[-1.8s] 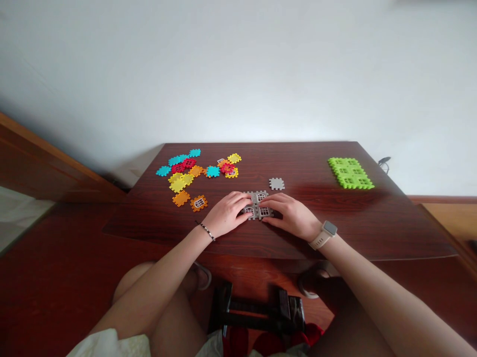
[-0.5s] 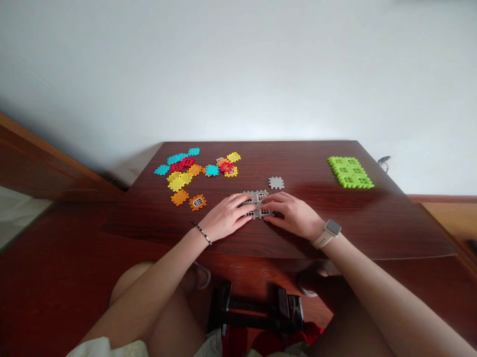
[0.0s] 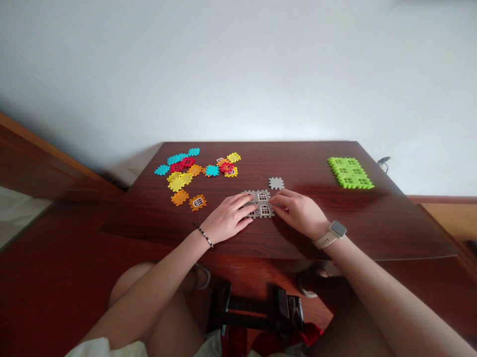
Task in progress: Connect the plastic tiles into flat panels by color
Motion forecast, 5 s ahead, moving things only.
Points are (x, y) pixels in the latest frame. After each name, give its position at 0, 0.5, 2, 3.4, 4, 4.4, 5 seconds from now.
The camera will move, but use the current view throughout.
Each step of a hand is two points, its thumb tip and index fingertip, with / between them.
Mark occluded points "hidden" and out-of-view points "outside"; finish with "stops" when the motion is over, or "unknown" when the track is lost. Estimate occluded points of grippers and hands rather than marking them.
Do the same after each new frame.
gray four-window tile panel: (258, 204) (258, 203) (258, 203) (260, 207) (262, 208) (262, 209) (265, 212)
left hand: (251, 218)/(259, 209) (254, 220)/(264, 213) (259, 218)/(264, 214) (261, 221)/(266, 217) (255, 224)/(257, 195) (256, 225)/(257, 195) (260, 224)/(260, 206)
right hand: (273, 206)/(270, 206) (273, 208)/(268, 210) (275, 212)/(265, 204) (279, 200)/(271, 193) (279, 194)/(277, 177) (278, 195)/(276, 180) (279, 194)/(276, 181)

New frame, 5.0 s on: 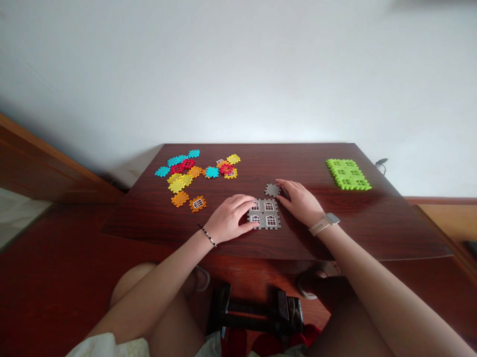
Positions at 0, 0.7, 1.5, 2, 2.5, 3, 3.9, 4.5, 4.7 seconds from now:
gray four-window tile panel: (264, 213) (267, 218) (270, 221) (269, 221) (270, 222) (270, 222) (268, 220) stops
plain gray tile: (272, 189) (265, 192) (261, 198) (261, 198) (261, 199) (261, 199) (259, 197) (259, 199) (256, 193)
left hand: (259, 225)/(259, 206) (263, 231)/(266, 218) (265, 235)/(268, 222) (264, 235)/(269, 221) (264, 235)/(267, 220) (266, 236)/(267, 217) (263, 222)/(265, 208) (254, 209)/(254, 199) (251, 205)/(251, 200)
right hand: (278, 195)/(275, 182) (273, 197)/(269, 186) (269, 202)/(263, 199) (268, 202)/(262, 200) (273, 202)/(262, 202) (275, 203)/(262, 202) (272, 203)/(265, 183) (272, 237)/(265, 191) (271, 233)/(265, 190)

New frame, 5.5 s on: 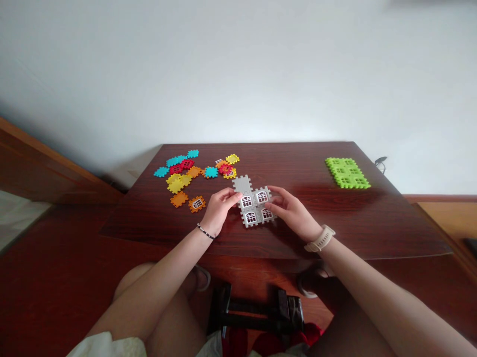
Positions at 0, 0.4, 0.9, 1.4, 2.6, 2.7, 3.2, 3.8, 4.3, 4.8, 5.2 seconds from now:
gray four-window tile panel: (257, 207) (259, 203) (260, 200) (262, 197) (271, 181) (282, 175) (339, 163) (356, 175) (355, 177) stops
plain gray tile: (242, 184) (249, 178) (251, 175) (253, 172) (259, 158) (271, 151) (330, 141) (341, 159) (337, 162) stops
left hand: (243, 194)/(238, 202) (246, 196)/(245, 196) (250, 199)/(246, 204) (250, 200)/(248, 202) (244, 193)/(246, 196) (244, 193)/(246, 196) (245, 193)/(247, 199) (245, 194)/(248, 200) (246, 195)/(248, 200) stops
right hand: (265, 205)/(264, 188) (266, 201)/(266, 200) (268, 199)/(268, 198) (271, 196)/(270, 195) (286, 187)/(287, 183) (296, 182)/(298, 177) (350, 173)/(355, 169) (372, 179)/(375, 175) (370, 178)/(372, 174) (353, 177)/(371, 167) (336, 179)/(364, 163)

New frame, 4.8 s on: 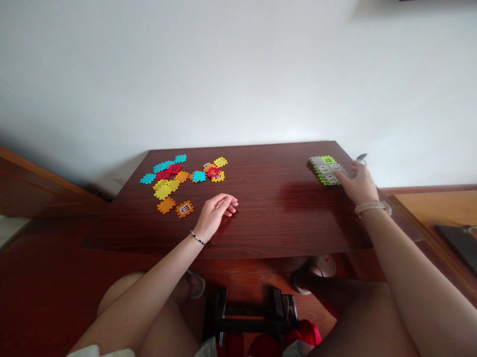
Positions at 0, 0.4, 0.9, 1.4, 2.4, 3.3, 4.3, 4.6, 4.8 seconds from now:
left hand: (233, 197)/(236, 203) (234, 198)/(237, 204) (234, 198)/(237, 204) (234, 199)/(237, 204) (235, 199)/(238, 204) (235, 199)/(238, 205) (244, 215)/(250, 205) stops
right hand: (333, 174)/(350, 163) (319, 177)/(343, 161) (319, 175)/(345, 161) (321, 172)/(349, 160) (318, 176)/(346, 162) (318, 176)/(345, 160) (252, 218)/(244, 207) stops

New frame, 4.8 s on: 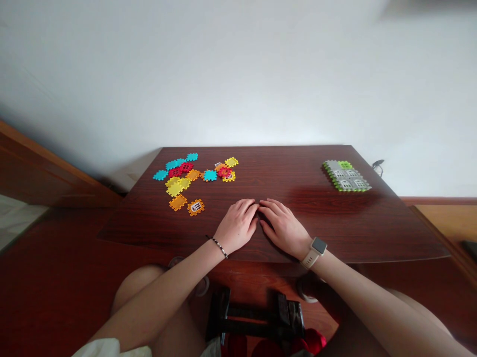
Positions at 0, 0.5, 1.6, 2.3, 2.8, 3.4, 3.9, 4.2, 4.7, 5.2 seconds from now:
bunch of yellow tiles: (177, 185) (177, 185) (177, 185) (181, 185) (192, 185) (213, 194) (251, 210) (251, 213) (260, 213) (261, 212)
plain yellow tile: (231, 162) (231, 162) (231, 162) (231, 162) (231, 162) (231, 162) (231, 162) (231, 162) (231, 162) (244, 156)
plain orange tile: (194, 175) (194, 175) (194, 175) (194, 175) (194, 175) (213, 177) (213, 177) (213, 177) (198, 177) (196, 180)
left hand: (255, 218)/(261, 208) (255, 218)/(261, 208) (210, 189)/(210, 180) (189, 187)/(182, 180) (196, 188)/(193, 180) (217, 197)/(219, 190) (255, 222)/(259, 208) (237, 194)/(240, 183) (221, 189)/(215, 180) (240, 163)/(239, 157)
right hand: (264, 221)/(255, 210) (263, 221)/(256, 209) (263, 222)/(256, 212) (263, 222)/(255, 212) (263, 222)/(255, 212) (263, 222)/(255, 211) (263, 220)/(257, 203) (253, 235)/(246, 214) (258, 232)/(252, 217) (259, 230)/(255, 219)

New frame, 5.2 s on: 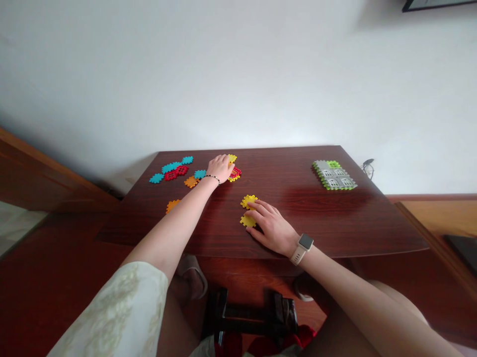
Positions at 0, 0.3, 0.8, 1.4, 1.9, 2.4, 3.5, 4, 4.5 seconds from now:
bunch of yellow tiles: (248, 210) (247, 209) (245, 211) (246, 212) (259, 205) (262, 201) (260, 200) (261, 198) (262, 194)
plain yellow tile: (232, 158) (242, 160) (251, 179) (252, 179) (248, 182) (241, 198) stops
yellow window tile: (234, 178) (234, 176) (235, 175) (234, 178) (229, 180) (225, 197) (225, 197) (225, 197) (232, 203)
red window tile: (236, 173) (236, 178) (238, 189) (215, 178) (210, 179) (210, 179) (210, 179) (201, 182) (200, 183)
turquoise tile: (200, 174) (200, 174) (200, 174) (200, 174) (200, 174) (200, 174) (191, 182) (187, 183) (187, 183)
orange window tile: (186, 211) (186, 211) (186, 211) (186, 211) (186, 211) hidden (168, 208) (174, 204) (174, 204)
left hand: (233, 164)/(232, 160) (246, 171)/(247, 166) (243, 192)/(248, 182) (219, 179)/(222, 172) (247, 192)/(251, 183) (214, 211)/(211, 191) (206, 193)/(199, 182) (221, 198)/(215, 188) (235, 209)/(236, 205)
right hand: (248, 227)/(244, 217) (247, 226)/(243, 216) (246, 227)/(241, 218) (249, 228)/(243, 219) (262, 218)/(256, 210) (265, 213)/(259, 204) (263, 212)/(258, 203) (266, 210)/(259, 202) (267, 204)/(263, 196)

